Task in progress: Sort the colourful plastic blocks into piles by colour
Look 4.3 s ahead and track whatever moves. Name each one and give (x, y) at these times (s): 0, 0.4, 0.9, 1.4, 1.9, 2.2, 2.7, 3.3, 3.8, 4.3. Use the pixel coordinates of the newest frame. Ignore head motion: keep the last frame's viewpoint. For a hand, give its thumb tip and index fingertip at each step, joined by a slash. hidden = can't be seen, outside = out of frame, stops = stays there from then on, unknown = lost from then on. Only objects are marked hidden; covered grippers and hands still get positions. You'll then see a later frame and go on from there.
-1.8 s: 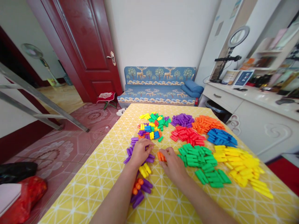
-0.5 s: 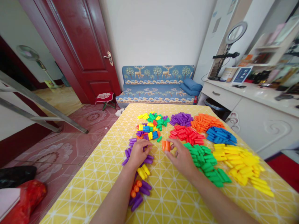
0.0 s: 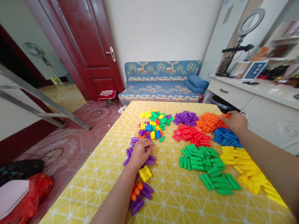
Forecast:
orange plastic blocks: (225, 116) (226, 116) (227, 117) (229, 120) (228, 118) (212, 120) (205, 119) hidden hidden hidden
left hand: (152, 148)/(156, 146) (153, 147)/(156, 145) (153, 148)/(155, 146) (153, 148)/(155, 146) (153, 147)/(156, 146) (153, 148)/(156, 146) (153, 148)/(156, 146) (144, 138)/(149, 136) (146, 132)/(148, 130) (150, 132)/(151, 125)
right hand: (221, 117)/(227, 114) (222, 117)/(226, 115) (224, 118)/(226, 116) (227, 122)/(228, 118) (223, 119)/(227, 116) (210, 121)/(213, 118) (199, 118)/(200, 115) (159, 151)/(159, 144) (158, 151)/(157, 144) (158, 152)/(156, 145)

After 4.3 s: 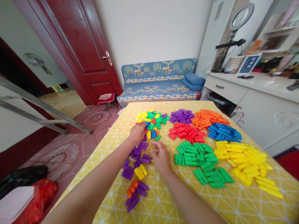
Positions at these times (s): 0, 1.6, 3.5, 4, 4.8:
purple plastic block: (143, 126) (189, 115) hidden hidden hidden
red plastic block: hidden (138, 126) (167, 121) (179, 129) hidden
left hand: (145, 132)/(146, 125) (188, 120)/(191, 112) (169, 125)/(168, 117) (182, 133)/(182, 124) (146, 129)/(149, 121)

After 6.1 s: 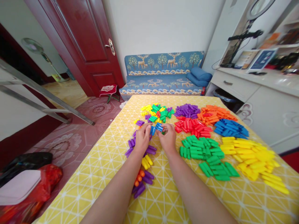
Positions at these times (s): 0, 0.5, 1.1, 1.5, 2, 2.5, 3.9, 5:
blue plastic block: (159, 128) (156, 130) (212, 120) (221, 128) (219, 127) hidden hidden hidden
blue plastic block: (153, 130) (148, 126) (150, 127) (150, 127) (150, 128) (155, 129) (225, 126) hidden
left hand: (150, 126)/(153, 125) (149, 127)/(149, 122) (149, 127)/(149, 122) (150, 128)/(149, 122) (149, 128)/(151, 123) (153, 130)/(153, 125) (151, 130)/(156, 128) (154, 135)/(158, 125)
right hand: (159, 131)/(161, 127) (155, 134)/(158, 129) (208, 123)/(213, 115) (223, 130)/(218, 124) (228, 132)/(215, 129) (196, 125)/(190, 123) (223, 130)/(222, 126) (162, 140)/(157, 135)

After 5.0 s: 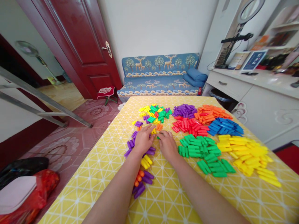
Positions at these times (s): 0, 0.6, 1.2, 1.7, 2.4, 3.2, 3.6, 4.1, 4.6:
green plastic block: (159, 137) (178, 135) hidden hidden hidden hidden hidden hidden hidden
yellow plastic blocks: (146, 162) (146, 162) (146, 162) (146, 155) (159, 136) (158, 136) (158, 141) (212, 141) (235, 157)
left hand: (153, 135)/(156, 126) (153, 134)/(157, 130) (153, 133)/(156, 129) (143, 123)/(148, 125) (156, 132)/(157, 132) (157, 135)/(157, 134) (158, 136)/(157, 138) (156, 133)/(156, 135) (155, 133)/(156, 135)
right hand: (161, 140)/(156, 135) (176, 138)/(174, 135) (160, 144)/(160, 145) (147, 158)/(147, 153) (160, 135)/(160, 133) (160, 136)/(159, 132) (154, 143)/(155, 136) (205, 141)/(206, 134) (227, 157)/(227, 147)

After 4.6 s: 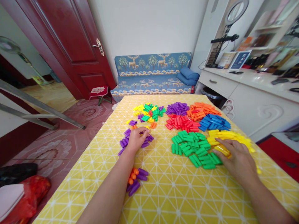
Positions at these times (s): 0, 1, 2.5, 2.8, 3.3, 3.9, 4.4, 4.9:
yellow plastic block: hidden (145, 130) (148, 142) (150, 141) (150, 139) (156, 135) (207, 130) (240, 139)
yellow plastic block: hidden hidden (142, 136) (142, 135) (145, 133) (151, 135) stops
left hand: (149, 131)/(150, 133) (142, 125)/(145, 124) (141, 138)/(144, 134) (142, 137)/(143, 133) (143, 132)/(145, 128) (151, 136)/(154, 130) stops
right hand: (215, 150)/(216, 141) (148, 134)/(144, 126) (148, 144)/(147, 141) (152, 138)/(149, 138) (153, 138)/(151, 134) (157, 136)/(156, 130) (208, 132)/(211, 126) (233, 136)/(234, 133)

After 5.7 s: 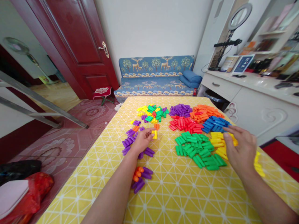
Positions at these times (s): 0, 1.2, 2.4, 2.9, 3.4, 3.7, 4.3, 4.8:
yellow plastic block: (155, 134) (195, 138) (234, 145) hidden hidden hidden hidden hidden
cluster of purple and orange blocks: (141, 177) (141, 177) (141, 177) (141, 177) (138, 147) (150, 150) (150, 154) (150, 154)
bunch of purple blocks: (136, 146) (136, 146) (136, 146) (136, 146) (132, 140) (143, 138) (145, 144) (145, 144)
orange plastic block: (136, 129) (136, 129) (136, 129) (136, 129) (136, 129) (141, 130) (151, 132) (154, 137)
left hand: (155, 135)/(156, 130) (159, 139)/(159, 133) (158, 137)/(158, 133) (127, 117)/(137, 115) (125, 126)/(125, 124) (143, 131)/(145, 125) (149, 132)/(150, 128) (153, 135)/(153, 134)
right hand: (226, 135)/(223, 129) (193, 141)/(194, 132) (225, 144)/(230, 139) (165, 180)/(162, 165) (132, 162)/(131, 151) (156, 138)/(157, 131) (154, 139)/(156, 129) (156, 138)/(156, 135)

